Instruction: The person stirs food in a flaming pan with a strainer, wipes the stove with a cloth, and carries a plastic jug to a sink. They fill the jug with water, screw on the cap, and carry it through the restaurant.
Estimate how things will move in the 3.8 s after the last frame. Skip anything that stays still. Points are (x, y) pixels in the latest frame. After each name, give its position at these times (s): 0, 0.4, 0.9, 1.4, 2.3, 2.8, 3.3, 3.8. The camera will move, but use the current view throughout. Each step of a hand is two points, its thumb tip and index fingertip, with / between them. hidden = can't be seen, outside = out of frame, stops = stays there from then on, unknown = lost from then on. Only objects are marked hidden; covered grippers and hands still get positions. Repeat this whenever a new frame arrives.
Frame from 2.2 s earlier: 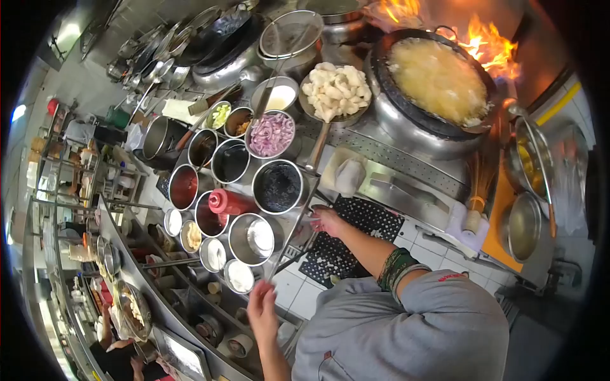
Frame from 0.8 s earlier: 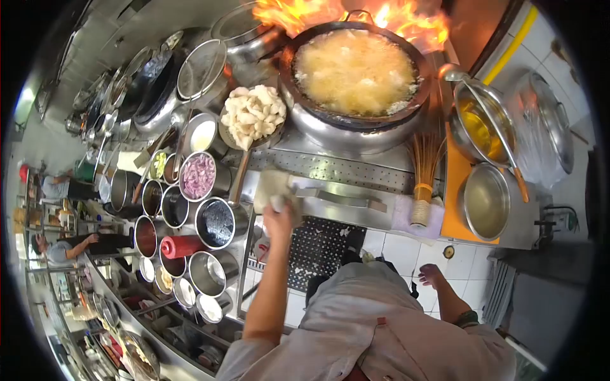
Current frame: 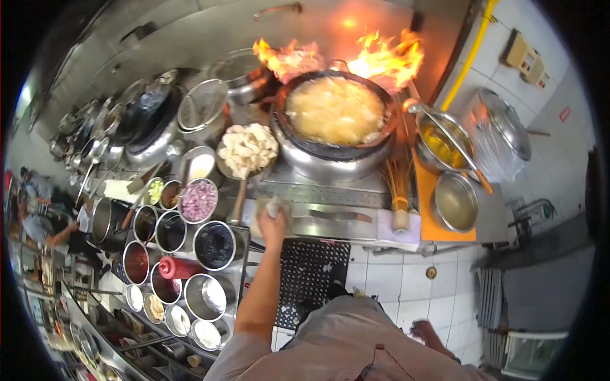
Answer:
perforated steel skimmer ladle: (247, 155) (247, 155) (247, 155) (250, 156) (204, 286) outside outside outside
heap of pale fried food pieces: (248, 149) (248, 149) (247, 149) (248, 151) (192, 270) (143, 379) outside outside
left hand: (281, 212)/(271, 208) (285, 223)/(263, 216) (252, 223)/(242, 216) (236, 209)/(223, 194) (205, 348)/(186, 332) unknown
right hand: (412, 323)/(411, 323) (362, 275)/(357, 273) (239, 196)/(241, 205) (277, 201)/(285, 203) (288, 358)/(282, 351) outside outside (119, 375)/(120, 373)

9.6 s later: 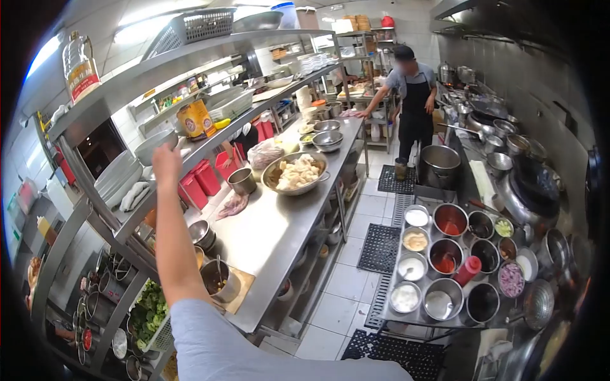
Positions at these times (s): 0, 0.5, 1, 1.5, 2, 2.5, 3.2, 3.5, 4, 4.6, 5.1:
white paper towel: hidden (176, 154) (364, 228) hidden hidden hidden hidden hidden hidden hidden hidden

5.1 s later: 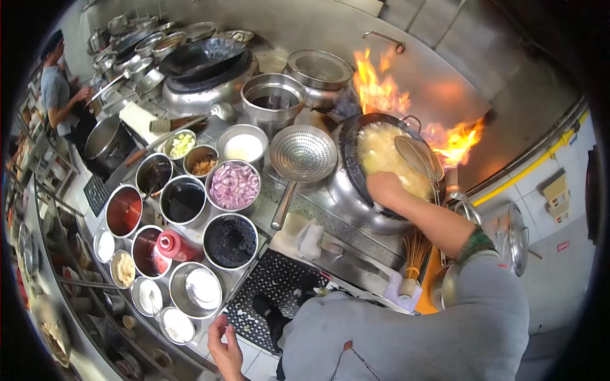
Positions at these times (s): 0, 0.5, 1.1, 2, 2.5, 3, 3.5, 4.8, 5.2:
white paper towel: hidden hidden hidden (448, 208) (446, 199) (433, 207) (407, 209) hidden hidden
left hand: (228, 327)/(223, 318) (221, 331)/(216, 322) (217, 337)/(213, 329) (230, 304)/(229, 291) (290, 302)/(291, 291) (270, 301)/(270, 289) (264, 296)/(265, 286) (264, 302)/(260, 291) (317, 262)/(321, 248)
right hand: (374, 180)/(375, 183) (357, 179)/(360, 177) (357, 179)/(363, 177) (451, 221)/(448, 212) (449, 210)/(447, 208) (435, 212)/(431, 209) (414, 212)/(410, 206) (454, 177)/(458, 166) (457, 250)/(458, 244)

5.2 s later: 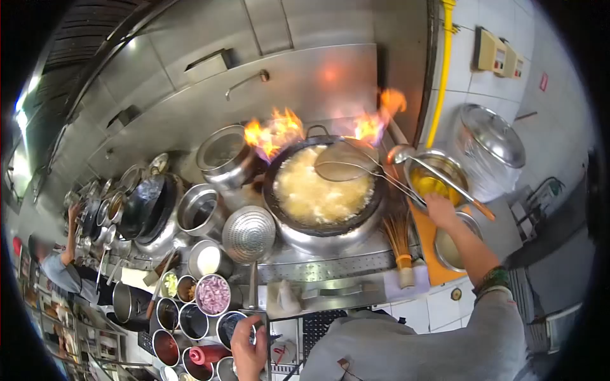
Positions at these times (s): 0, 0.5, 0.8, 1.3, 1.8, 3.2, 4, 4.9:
wire mesh strainer: (347, 161) (347, 162) (346, 161) (346, 162) (356, 134) (346, 177) (334, 141) (319, 133)
left hand: (262, 331)/(259, 321) (278, 339)/(277, 330) (275, 341)/(273, 332) (281, 336)/(278, 328) (273, 339)/(270, 332) (266, 353)/(263, 346) (255, 373)/(252, 368) (316, 359)/(311, 352)
right hand: (433, 208)/(430, 201) (436, 198)/(433, 192) (433, 217)/(435, 210) (427, 213)/(426, 209) (428, 175)/(423, 170) (419, 219)/(415, 217) (425, 203)/(419, 192) (407, 157)/(397, 152)

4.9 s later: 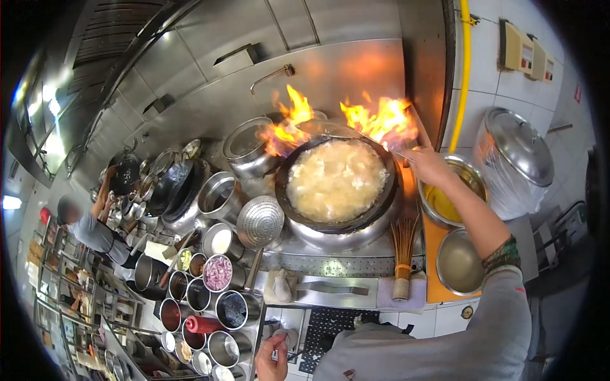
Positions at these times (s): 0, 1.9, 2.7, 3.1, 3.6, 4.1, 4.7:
wire mesh strainer: (329, 130) (322, 169) stops
left hand: (284, 347)/(281, 340) (350, 294)/(354, 293) (350, 296)/(354, 293) (349, 295)/(353, 294) (348, 296)/(350, 296) (356, 294)/(358, 294) (350, 294)/(355, 291)
right hand: (413, 162)/(404, 156) (419, 290)/(418, 274) (317, 232)/(324, 228) (318, 235)/(323, 228) (320, 239)/(323, 228) stops

